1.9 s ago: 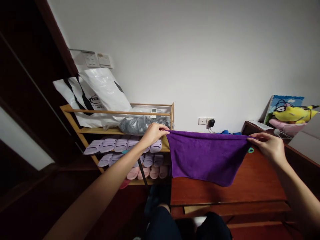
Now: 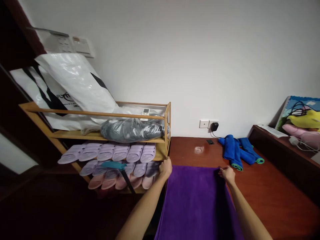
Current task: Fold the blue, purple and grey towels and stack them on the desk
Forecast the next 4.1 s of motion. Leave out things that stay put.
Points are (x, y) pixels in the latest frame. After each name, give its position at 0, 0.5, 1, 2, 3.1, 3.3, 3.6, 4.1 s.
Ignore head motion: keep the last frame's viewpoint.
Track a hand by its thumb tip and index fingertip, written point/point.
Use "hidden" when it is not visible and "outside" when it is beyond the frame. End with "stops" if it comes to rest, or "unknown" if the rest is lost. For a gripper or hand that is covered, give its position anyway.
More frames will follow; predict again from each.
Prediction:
purple towel: (196, 202) (194, 202) (197, 202) (200, 194) (193, 158) (192, 155) stops
left hand: (176, 164)/(174, 159) (182, 172)/(181, 164) (182, 197)/(179, 183) (183, 228)/(183, 208) (184, 182)/(182, 171) (182, 178)/(180, 168) (183, 181)/(182, 170) (183, 181)/(183, 170)
right hand: (220, 166)/(220, 167) (209, 175)/(211, 167) (207, 203)/(210, 187) (216, 233)/(218, 210) (203, 181)/(205, 172) (203, 179)/(205, 170) (208, 182)/(210, 173) (223, 169)/(225, 165)

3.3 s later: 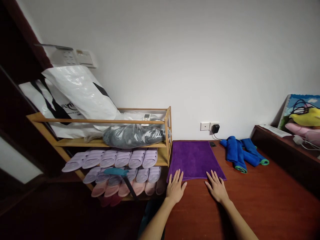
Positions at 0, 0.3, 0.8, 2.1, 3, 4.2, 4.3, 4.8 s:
plain blue towel: (231, 149) (231, 149) (231, 149) (238, 189) (227, 210) (225, 219) (220, 221) (217, 218)
left hand: (185, 183)/(183, 173) (187, 186)/(185, 175) (186, 186)/(186, 175) (186, 190)/(187, 179) outside/(219, 212) outside/(205, 221) outside/(194, 220) (175, 235)/(180, 215)
right hand: (207, 184)/(208, 174) (212, 187)/(213, 177) (227, 173)/(228, 168) (234, 199)/(238, 200) (230, 208)/(231, 214) (245, 226)/(238, 210) outside/(210, 218) (263, 220)/(259, 207)

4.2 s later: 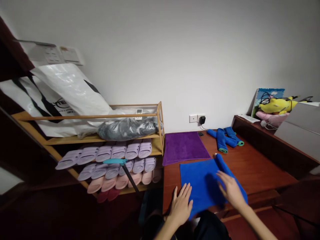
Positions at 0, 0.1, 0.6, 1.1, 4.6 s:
plain blue towel: (207, 183) (204, 185) (202, 186) (203, 185) (211, 178)
left hand: (191, 202)/(193, 187) (180, 202)/(184, 188) (170, 199)/(174, 187) (196, 192)/(195, 179) (165, 156)/(165, 157)
right hand: (220, 184)/(216, 176) (200, 197)/(196, 183) (235, 181)/(233, 174) (212, 181)/(211, 172) unknown

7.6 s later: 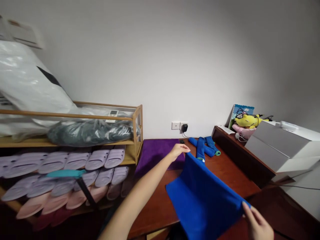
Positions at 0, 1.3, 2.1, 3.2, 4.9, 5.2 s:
plain blue towel: (205, 197) (174, 177) (156, 225) (158, 184) hidden (159, 190)
left hand: (191, 151)/(189, 150) (140, 143)/(141, 142) (62, 213)/(58, 218) (133, 169)/(135, 170) unknown
right hand: (241, 208)/(237, 204) (216, 159)/(216, 154) (231, 175)/(228, 165) (180, 164)/(180, 165) unknown

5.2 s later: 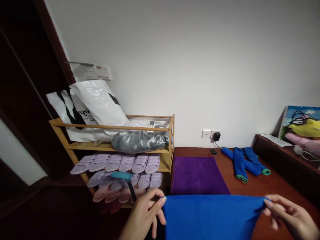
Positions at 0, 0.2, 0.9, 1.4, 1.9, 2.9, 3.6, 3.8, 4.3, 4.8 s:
plain blue towel: (211, 219) (212, 218) (208, 194) (201, 188) (197, 187) (199, 187) (199, 192) (198, 193) stops
left hand: (168, 197)/(165, 206) (169, 188)/(166, 193) (180, 160)/(175, 164) (180, 150)/(178, 153) (186, 168)/(183, 159) (193, 186)/(193, 176) (193, 193)/(193, 182) (193, 195)/(193, 183) stops

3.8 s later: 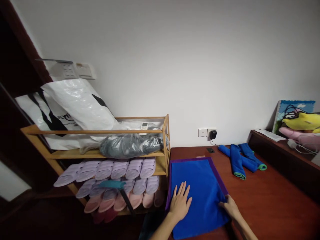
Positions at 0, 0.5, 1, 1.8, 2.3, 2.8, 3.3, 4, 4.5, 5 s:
purple towel: (219, 180) (219, 180) (219, 180) (219, 180) (223, 188) (223, 185) (213, 165) stops
plain blue towel: (197, 195) (196, 196) (197, 197) (196, 196) (195, 195) (197, 191) (192, 169) stops
blue towel with green trim: (237, 161) (237, 161) (237, 161) (237, 161) (237, 161) (237, 161) (237, 161) (241, 158) (257, 162) (245, 239)
left hand: (192, 198)/(191, 185) (191, 200)/(190, 187) (190, 200)/(190, 187) (197, 219)/(197, 199) (196, 219)/(196, 200) (190, 220)/(192, 203) (189, 188)/(189, 177) (186, 182)/(188, 172) (200, 199)/(203, 193) (210, 224)/(211, 209)
right hand: (220, 202)/(221, 198) (226, 201)/(226, 204) (228, 211)/(231, 216) (214, 213)/(213, 196) (211, 206)/(212, 190) (210, 214)/(213, 198) (205, 184)/(206, 175) (243, 180)/(241, 175) (263, 167)/(257, 158) (240, 233)/(231, 211)

